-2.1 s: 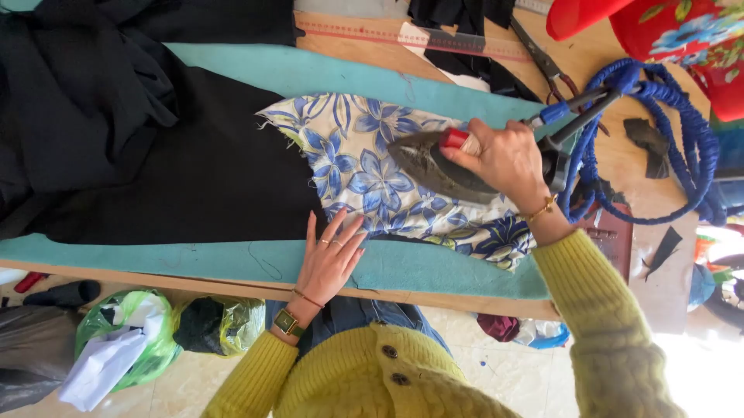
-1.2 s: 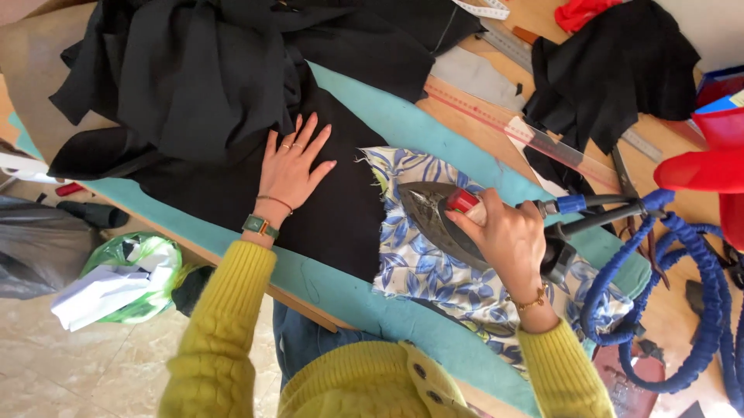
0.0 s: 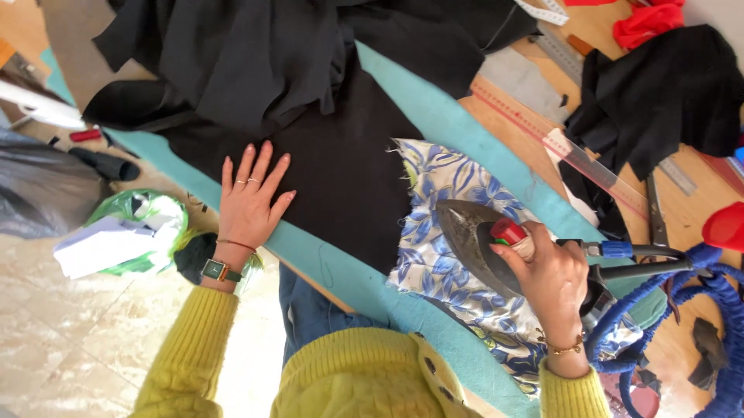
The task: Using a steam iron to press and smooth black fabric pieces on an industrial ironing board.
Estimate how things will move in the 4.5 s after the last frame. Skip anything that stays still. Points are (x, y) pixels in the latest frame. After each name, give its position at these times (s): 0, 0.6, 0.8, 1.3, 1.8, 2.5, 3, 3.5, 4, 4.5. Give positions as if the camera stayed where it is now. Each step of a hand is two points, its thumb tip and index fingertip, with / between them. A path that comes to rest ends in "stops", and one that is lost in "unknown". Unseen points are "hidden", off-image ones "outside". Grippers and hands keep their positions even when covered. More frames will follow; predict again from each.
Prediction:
steam iron with red handle: (509, 253) (506, 256) (507, 256) (480, 253) (459, 180) (484, 227) (456, 222) (419, 128) (432, 135) (492, 239)
left hand: (295, 194)/(289, 156) (346, 275)/(351, 241) (338, 277)/(344, 247) (385, 148)/(391, 128) (380, 135)/(387, 105) (380, 132)/(385, 98) (342, 161)/(337, 135) (330, 168)/(318, 131) stops
right hand: (495, 250)/(527, 233) (500, 253)/(530, 235) (499, 254)/(527, 232) (460, 246)/(490, 234) (435, 149)/(477, 146) (466, 208)/(503, 204) (431, 223)/(462, 202) (393, 83)/(436, 77) (411, 86)/(444, 90) (478, 221)/(514, 220)

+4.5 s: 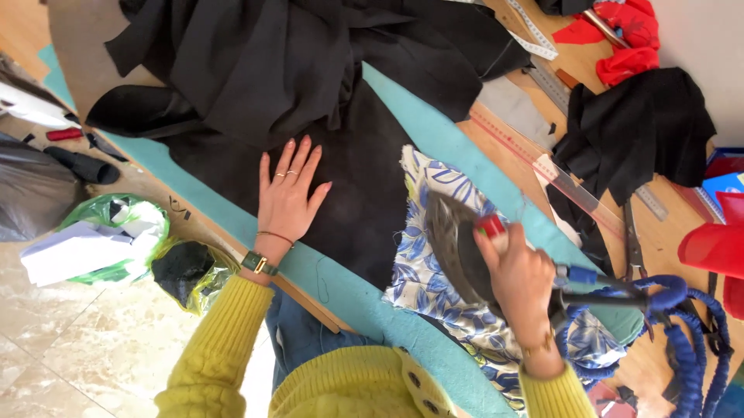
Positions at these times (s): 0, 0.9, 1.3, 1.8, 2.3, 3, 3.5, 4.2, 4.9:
steam iron with red handle: (486, 258) (391, 179) (392, 195) (365, 181) (400, 224) (366, 253) (391, 272) (453, 303) (409, 151)
left hand: (330, 184)/(320, 147) (306, 175)/(303, 155) (292, 185)/(279, 156) (271, 186)/(247, 157) (234, 191)/(197, 168) (219, 191)/(199, 182) (221, 191)/(203, 180) (220, 191)/(201, 178) (214, 194)/(201, 181)
right hand: (472, 241)/(507, 240) (354, 151)/(395, 147) (357, 182)/(392, 166) (325, 171)/(360, 159) (367, 221)/(398, 203) (329, 259)/(359, 242) (355, 272)/(386, 255) (429, 305)/(462, 297) (387, 100)/(424, 117)

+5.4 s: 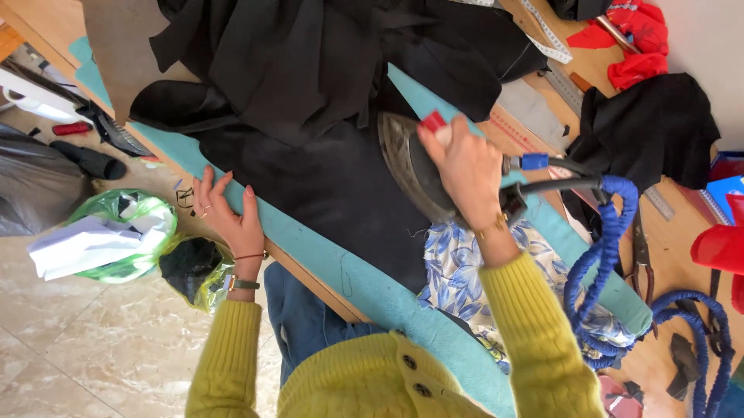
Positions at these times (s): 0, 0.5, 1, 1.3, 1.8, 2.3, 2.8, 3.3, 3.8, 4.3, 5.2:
steam iron with red handle: (442, 172) (408, 195) (405, 180) (419, 191) (446, 144) (501, 249) (484, 276) (356, 211) (348, 220) (304, 209) (381, 258)
left hand: (246, 186)/(233, 176) (247, 186)/(232, 176) (248, 186)/(232, 176) (288, 191)/(267, 165) (296, 191)/(274, 163) (299, 194)/(276, 164) (257, 193)/(229, 173) (210, 156)/(179, 147) (205, 152)/(196, 159) (195, 153)/(193, 154) (205, 157)/(193, 157)
right hand: (420, 132)/(453, 141) (375, 183)/(411, 171) (376, 161)/(414, 154) (391, 170)/(427, 167) (430, 96)/(463, 104) (485, 232)/(515, 223) (460, 272)/(493, 261) (319, 202)/(359, 192) (320, 221)/(350, 203) (263, 202)/(296, 187) (350, 258)/(385, 246)

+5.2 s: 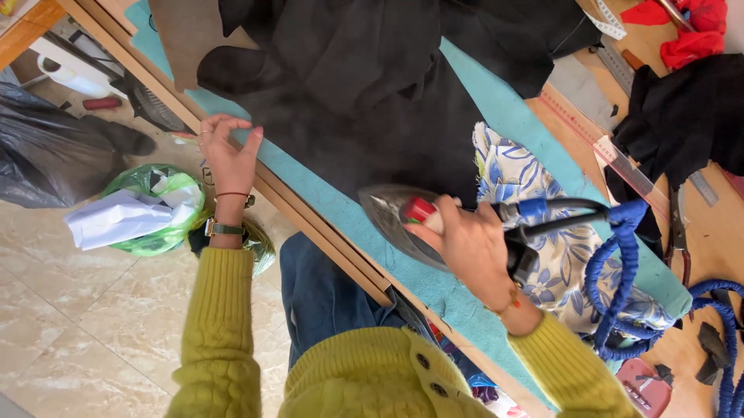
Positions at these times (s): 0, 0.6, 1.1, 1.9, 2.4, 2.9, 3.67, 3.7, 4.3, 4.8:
steam iron with red handle: (439, 230) (374, 182) (484, 245) (528, 202) (501, 122) (492, 183) (454, 157) (458, 161) (530, 259) (562, 200)
left hand: (259, 127)/(248, 126) (255, 128)/(248, 125) (271, 126)/(251, 126) (264, 130)/(255, 131) (397, 188)/(387, 150) (395, 181)/(383, 151) (362, 177)/(361, 159) (361, 177)/(360, 160) (368, 179)/(374, 172) (376, 182)/(379, 177)
right hand: (408, 228)/(443, 218) (332, 172)/(362, 158) (461, 240)/(494, 226) (512, 174)/(558, 176) (490, 66)/(526, 82) (467, 166)/(501, 158) (427, 141)/(456, 127) (429, 145)/(458, 130) (517, 259)/(550, 253) (552, 171)/(589, 176)

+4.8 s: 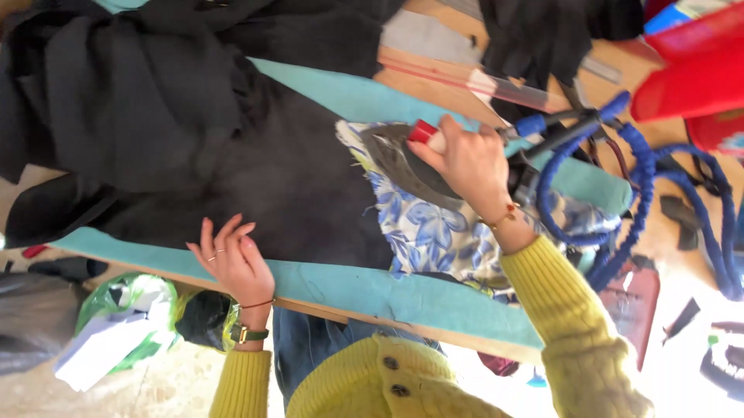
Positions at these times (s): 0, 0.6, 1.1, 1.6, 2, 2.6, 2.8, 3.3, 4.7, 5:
steam iron with red handle: (442, 165) (537, 304) (663, 359) (627, 342) (641, 344) stops
blue and white floral cloth: (465, 211) (465, 211) (465, 211) (486, 218) (496, 163) (510, 83) stops
black trousers: (238, 174) (238, 174) (238, 174) (238, 174) (238, 174) (238, 174) (261, 171) (262, 167) (240, 170) (259, 175)
left hand: (247, 239)/(256, 229) (297, 224)/(281, 208) (436, 164)/(438, 138) (484, 100)/(477, 107) unknown
right hand: (408, 149)/(447, 136) (549, 293)/(563, 270) (714, 333)/(724, 353) (661, 324)/(673, 335) (628, 303)/(660, 292) (562, 282)/(583, 273) (562, 273)/(584, 269) (565, 264)/(581, 266) (548, 261)/(557, 263) (535, 275)/(561, 260)

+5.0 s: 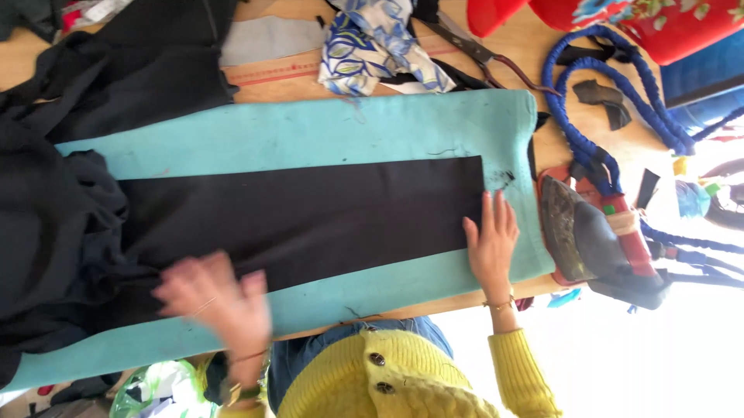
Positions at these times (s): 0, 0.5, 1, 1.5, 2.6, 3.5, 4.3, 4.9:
black trousers: (145, 250) (178, 240) (168, 243) (153, 242) stops
left hand: (243, 280)/(203, 267) (362, 227)/(351, 192) (230, 174)/(220, 162) (232, 166)/(215, 153) (377, 220)/(366, 184) (456, 208)/(458, 171) (468, 209)/(473, 171) (473, 204)/(475, 179)
right hand: (471, 219)/(490, 194) (482, 215)/(489, 209) (490, 213)/(499, 195) (465, 196)/(477, 171) (486, 206)/(498, 186) (474, 175)/(479, 187) (471, 168)/(476, 176) (491, 205)/(496, 184)

